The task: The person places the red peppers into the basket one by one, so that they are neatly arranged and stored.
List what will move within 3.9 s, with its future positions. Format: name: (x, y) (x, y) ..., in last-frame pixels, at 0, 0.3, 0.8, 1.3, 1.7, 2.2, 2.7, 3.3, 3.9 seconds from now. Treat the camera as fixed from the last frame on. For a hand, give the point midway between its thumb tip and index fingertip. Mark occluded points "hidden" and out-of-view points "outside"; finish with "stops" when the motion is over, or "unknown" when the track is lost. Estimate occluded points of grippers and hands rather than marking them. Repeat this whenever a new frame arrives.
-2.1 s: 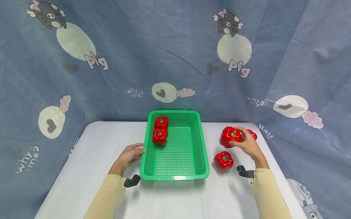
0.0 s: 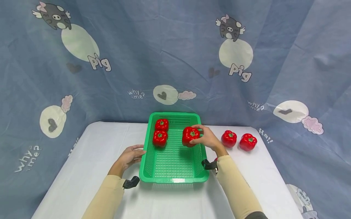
red bell pepper: (191, 136) (184, 137) (174, 139) (166, 145) (161, 148) (158, 151) (156, 152) (156, 153) (161, 155)
right hand: (186, 134) (179, 134) (168, 138) (160, 143) (156, 146) (153, 148) stops

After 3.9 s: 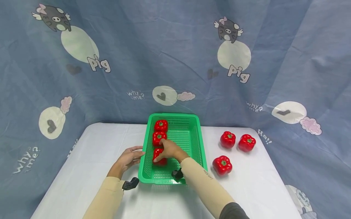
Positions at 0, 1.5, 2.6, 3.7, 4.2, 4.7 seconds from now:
red bell pepper: (222, 165) (222, 165) (222, 165) (223, 163) (221, 157) (220, 146)
right hand: (152, 152) (168, 146) (210, 154) (216, 161) (216, 153) (215, 143)

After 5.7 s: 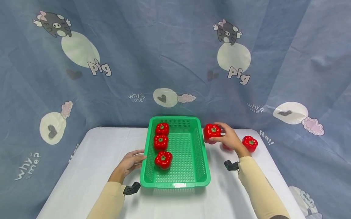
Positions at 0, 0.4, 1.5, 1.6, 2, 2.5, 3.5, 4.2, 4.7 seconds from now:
red bell pepper: (212, 133) (208, 130) (188, 127) (187, 128) (183, 128) (179, 131) stops
right hand: (207, 130) (202, 128) (184, 125) (183, 125) (179, 126) (175, 129) (174, 129) (177, 125) (191, 123)

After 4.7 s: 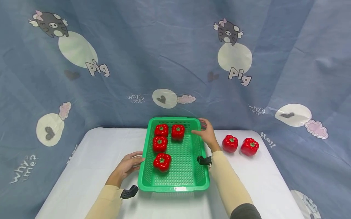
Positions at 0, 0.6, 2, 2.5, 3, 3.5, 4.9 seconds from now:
red bell pepper: (230, 144) (230, 144) (226, 145) (223, 146) (221, 147) (218, 141) (203, 133)
right hand: (190, 125) (211, 128) (221, 140) (218, 144) (216, 144) (213, 138) (200, 131)

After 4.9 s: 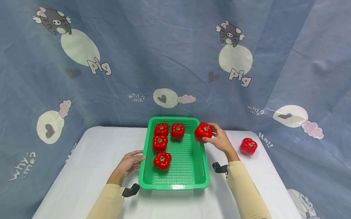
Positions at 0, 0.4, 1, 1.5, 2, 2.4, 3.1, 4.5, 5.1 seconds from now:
red bell pepper: (203, 132) (195, 134) (185, 137) (181, 140) (180, 142) stops
right hand: (200, 131) (191, 132) (181, 136) (177, 139) (177, 141) (176, 142) (175, 142) (212, 128) (233, 131)

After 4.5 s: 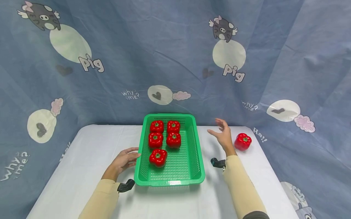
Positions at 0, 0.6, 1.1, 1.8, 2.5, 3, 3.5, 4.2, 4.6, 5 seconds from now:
red bell pepper: (243, 142) (243, 142) (243, 142) (243, 142) (240, 144) (231, 146) (223, 146) (215, 145) (214, 145) (213, 142)
right hand: (206, 124) (228, 127) (236, 133) (239, 140) (236, 141) (227, 144) (219, 144) (211, 144) (210, 143) (210, 140)

